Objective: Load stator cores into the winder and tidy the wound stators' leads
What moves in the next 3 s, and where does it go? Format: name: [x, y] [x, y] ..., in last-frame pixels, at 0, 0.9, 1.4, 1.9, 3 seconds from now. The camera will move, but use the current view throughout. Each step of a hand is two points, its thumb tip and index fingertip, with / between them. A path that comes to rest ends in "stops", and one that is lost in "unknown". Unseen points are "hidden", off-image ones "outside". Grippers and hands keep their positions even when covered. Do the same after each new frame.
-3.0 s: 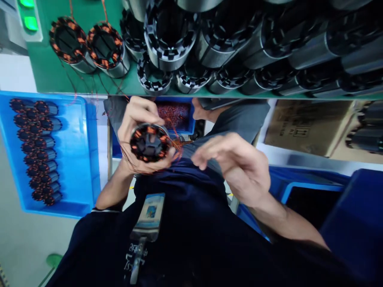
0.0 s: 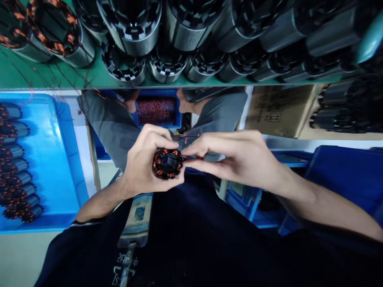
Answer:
copper-wound stator: [168, 163] [170, 175] [175, 160] [173, 159] [76, 173]
left hand: [182, 168]/[177, 149] [190, 181]/[184, 158] [169, 187]/[172, 161] [178, 169]/[187, 169] [104, 174]/[83, 154]
right hand: [191, 176]/[184, 167] [191, 167]/[193, 169] [186, 157]/[195, 164] [208, 189]/[196, 174] [200, 143]/[223, 149]

